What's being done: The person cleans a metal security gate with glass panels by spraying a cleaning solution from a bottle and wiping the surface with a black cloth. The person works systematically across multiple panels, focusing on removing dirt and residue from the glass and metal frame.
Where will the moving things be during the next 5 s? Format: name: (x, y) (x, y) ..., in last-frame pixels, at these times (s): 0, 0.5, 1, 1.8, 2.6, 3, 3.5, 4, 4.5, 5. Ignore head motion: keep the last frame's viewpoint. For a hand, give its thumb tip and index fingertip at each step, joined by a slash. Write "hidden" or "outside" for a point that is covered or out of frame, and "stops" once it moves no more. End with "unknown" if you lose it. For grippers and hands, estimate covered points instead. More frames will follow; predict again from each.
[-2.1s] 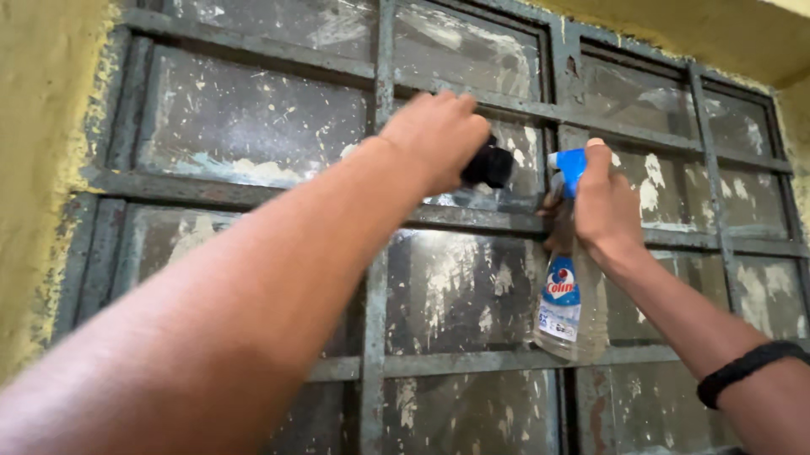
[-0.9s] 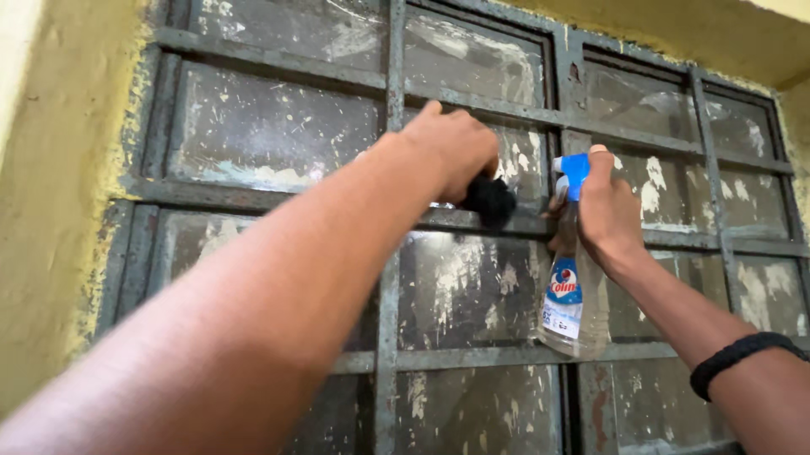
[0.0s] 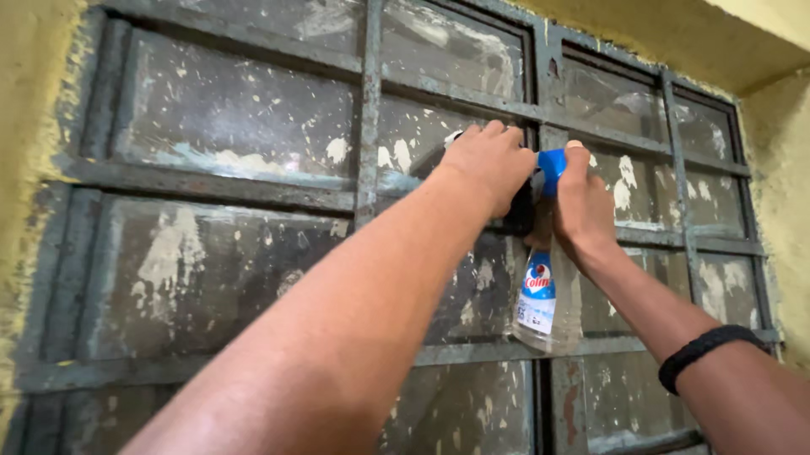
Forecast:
black cloth: (516, 209) (449, 177) (457, 186) (526, 181) (484, 154) (478, 148) (478, 151) (519, 177) (537, 155) (469, 139)
clear spray bottle with blue nozzle: (545, 265) (550, 263) (545, 259) (544, 256) (548, 257) (559, 264) (575, 262) stops
left hand: (504, 191)/(518, 167) (429, 169)/(440, 158) (452, 161)/(465, 157) (508, 174)/(521, 150) (465, 193)/(476, 172) (463, 201)/(479, 176) (472, 205)/(466, 176) (510, 171)/(517, 155) (523, 203)/(531, 177) (458, 190)/(460, 167)
right hand: (572, 151)/(563, 163) (587, 138)/(537, 177) (585, 134)/(532, 183) (589, 136)/(542, 180) (587, 140)/(538, 169) (578, 137)/(534, 172) (603, 138)/(557, 183) (606, 138)/(556, 173) (606, 138)/(555, 177) (603, 142)/(553, 183)

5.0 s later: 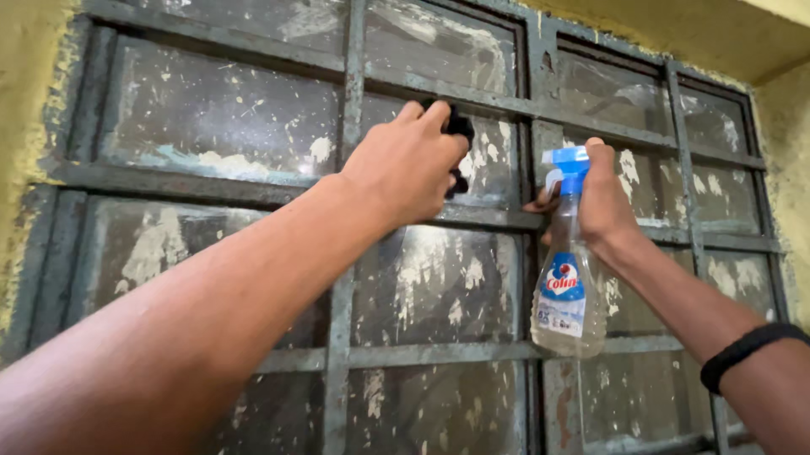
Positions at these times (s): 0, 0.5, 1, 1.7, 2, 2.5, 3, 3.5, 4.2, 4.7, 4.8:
black cloth: (457, 136) (528, 131) (481, 190) (437, 158) (443, 153) (444, 148) (533, 172) (444, 180) (173, 100) (175, 104) (179, 103)
clear spray bottle with blue nozzle: (567, 263) (571, 267) (574, 266) (570, 262) (531, 252) (549, 254) (546, 259) (550, 267) (425, 256) (442, 256) (442, 250)
left hand: (447, 189)/(449, 166) (510, 181)/(522, 161) (467, 179)/(487, 161) (430, 189)/(436, 173) (434, 184)/(437, 173) (435, 178)/(444, 153) (515, 187)/(526, 170) (431, 172)/(438, 159) (188, 138)/(166, 89) (195, 141)/(160, 84) (196, 138)/(158, 84)
right hand: (596, 138)/(546, 181) (603, 136)/(552, 180) (603, 142)/(553, 184) (581, 128)/(544, 191) (559, 118)/(514, 171) (602, 124)/(542, 173) (608, 133)/(550, 187) (630, 138)/(555, 199) (414, 134)/(415, 172) (434, 133)/(421, 157) (439, 129)/(430, 154)

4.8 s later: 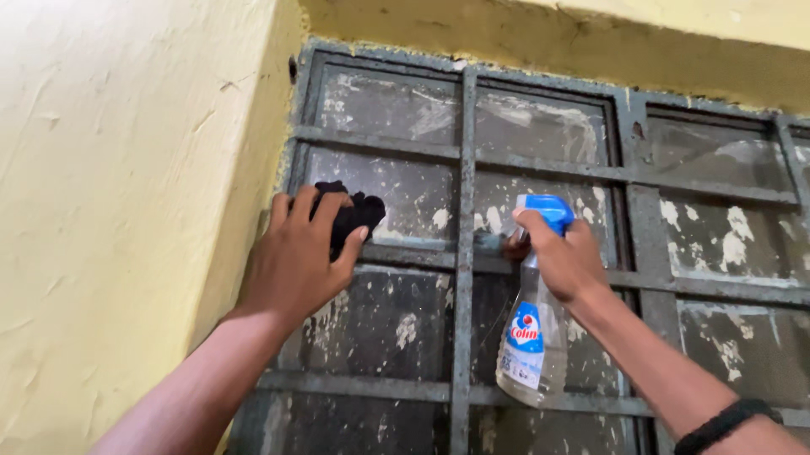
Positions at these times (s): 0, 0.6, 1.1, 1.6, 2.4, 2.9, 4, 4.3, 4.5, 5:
black cloth: (351, 215) (340, 211) (337, 211) (355, 198) (387, 215) (348, 321) (333, 343) (326, 342) (328, 344) (333, 346)
clear spray bottle with blue nozzle: (532, 312) (526, 312) (523, 316) (522, 315) (524, 325) (538, 324) (450, 425) (454, 403) (486, 416) (555, 439)
left hand: (359, 235)/(340, 205) (354, 231)/(335, 202) (350, 233)/(332, 200) (363, 213)/(341, 192) (375, 240)/(389, 214) (343, 348)/(353, 311) (345, 377)/(333, 334) (340, 375)/(329, 334) (339, 376)/(329, 334) (334, 371)/(321, 330)
right hand: (522, 215)/(516, 233) (517, 213)/(512, 238) (516, 217)/(510, 244) (513, 214)/(507, 248) (522, 220)/(515, 258) (530, 217)/(524, 245) (452, 271)/(419, 314) (462, 255)/(436, 310) (477, 263)/(452, 322) (567, 370)/(529, 401)

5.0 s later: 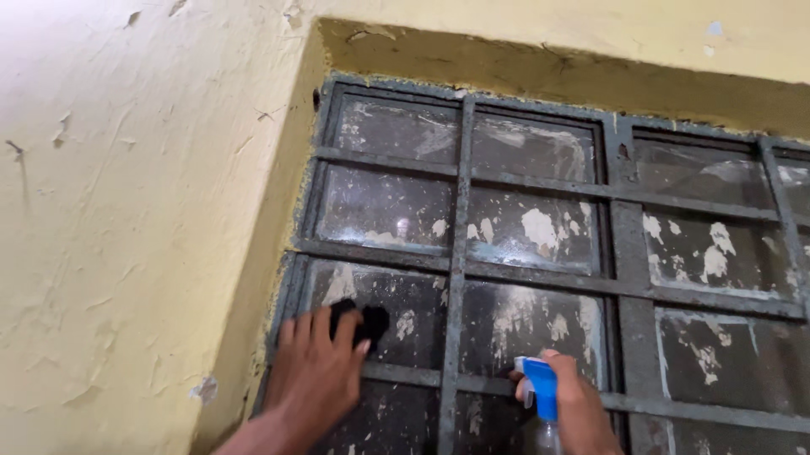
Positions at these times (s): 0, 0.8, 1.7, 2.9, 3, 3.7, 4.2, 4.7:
black cloth: (358, 322) (369, 315) (339, 278) (340, 287) (337, 291) (422, 305) (338, 281) (349, 279)
clear spray bottle with blue nozzle: (542, 407) (519, 401) (512, 408) (509, 404) (511, 402) (507, 408) (502, 402) (510, 422)
left hand: (359, 341)/(349, 310) (368, 338)/(369, 313) (347, 288)/(323, 267) (351, 295)/(324, 289) (346, 300)/(319, 294) (426, 321)/(415, 297) (349, 288)/(329, 286) (355, 288)/(333, 289)
right hand: (553, 350)/(522, 377) (527, 350)/(521, 383) (521, 364)/(510, 392) (509, 381)/(502, 371) (515, 366)/(508, 378) (502, 408)/(502, 364) (494, 412)/(501, 356) (515, 379)/(507, 406)

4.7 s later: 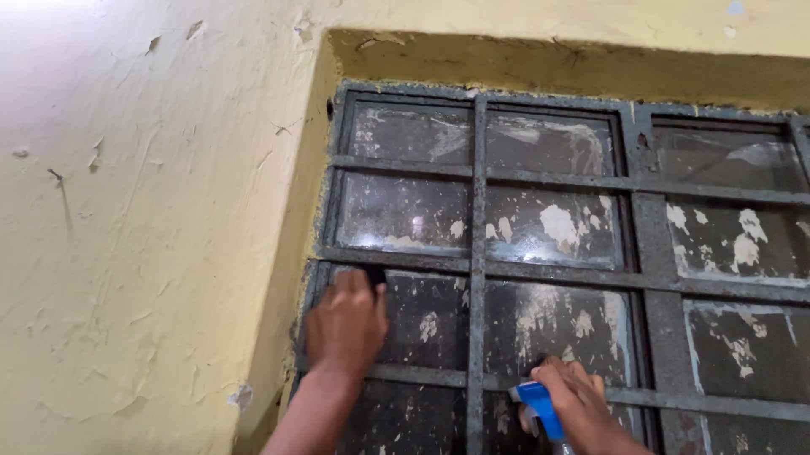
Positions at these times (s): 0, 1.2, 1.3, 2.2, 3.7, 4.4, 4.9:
black cloth: (373, 278) (420, 287) (443, 290) (446, 289) (448, 289) (452, 291) (364, 306)
clear spray bottle with blue nozzle: (542, 415) (532, 401) (530, 395) (540, 399) (546, 414) (532, 414) (540, 424)
left hand: (380, 287)/(359, 289) (431, 293)/(415, 282) (458, 299)/(448, 278) (458, 314)/(460, 292) (456, 309)/(452, 287) (465, 319)/(460, 289) (358, 323)/(363, 299)
right hand: (545, 371)/(538, 398) (528, 388)/(522, 361) (522, 398)/(527, 361) (546, 357)/(527, 375) (545, 355)/(530, 378) (531, 368)/(527, 384) (538, 364)/(528, 390)

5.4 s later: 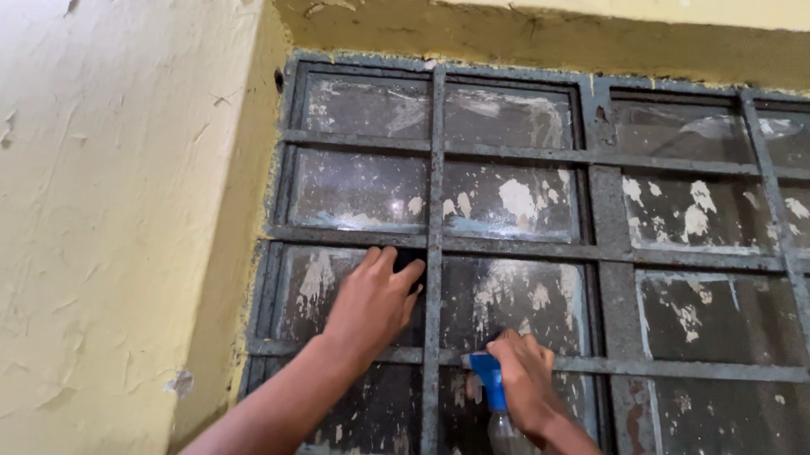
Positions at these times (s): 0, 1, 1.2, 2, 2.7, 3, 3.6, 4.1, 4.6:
black cloth: (406, 265) (340, 312) (337, 314) (328, 310) (342, 335) (326, 392) (286, 422) stops
clear spray bottle with blue nozzle: (496, 402) (500, 442) (498, 445) outside outside outside outside outside outside
left hand: (416, 288)/(417, 260) (351, 323)/(343, 297) (348, 327)/(340, 297) (342, 324)/(333, 293) (329, 369)/(348, 334) (318, 423)/(319, 380) (299, 442)/(286, 406) (298, 447)/(291, 412) (299, 443)/(290, 411)
right hand: (496, 348)/(493, 364) (491, 346)/(473, 372) (490, 345)/(474, 381) (489, 351)/(488, 368) (467, 370)/(479, 388) (473, 373)/(478, 350) (539, 393)/(504, 434) (565, 393)/(549, 435) (614, 404)/(591, 432)

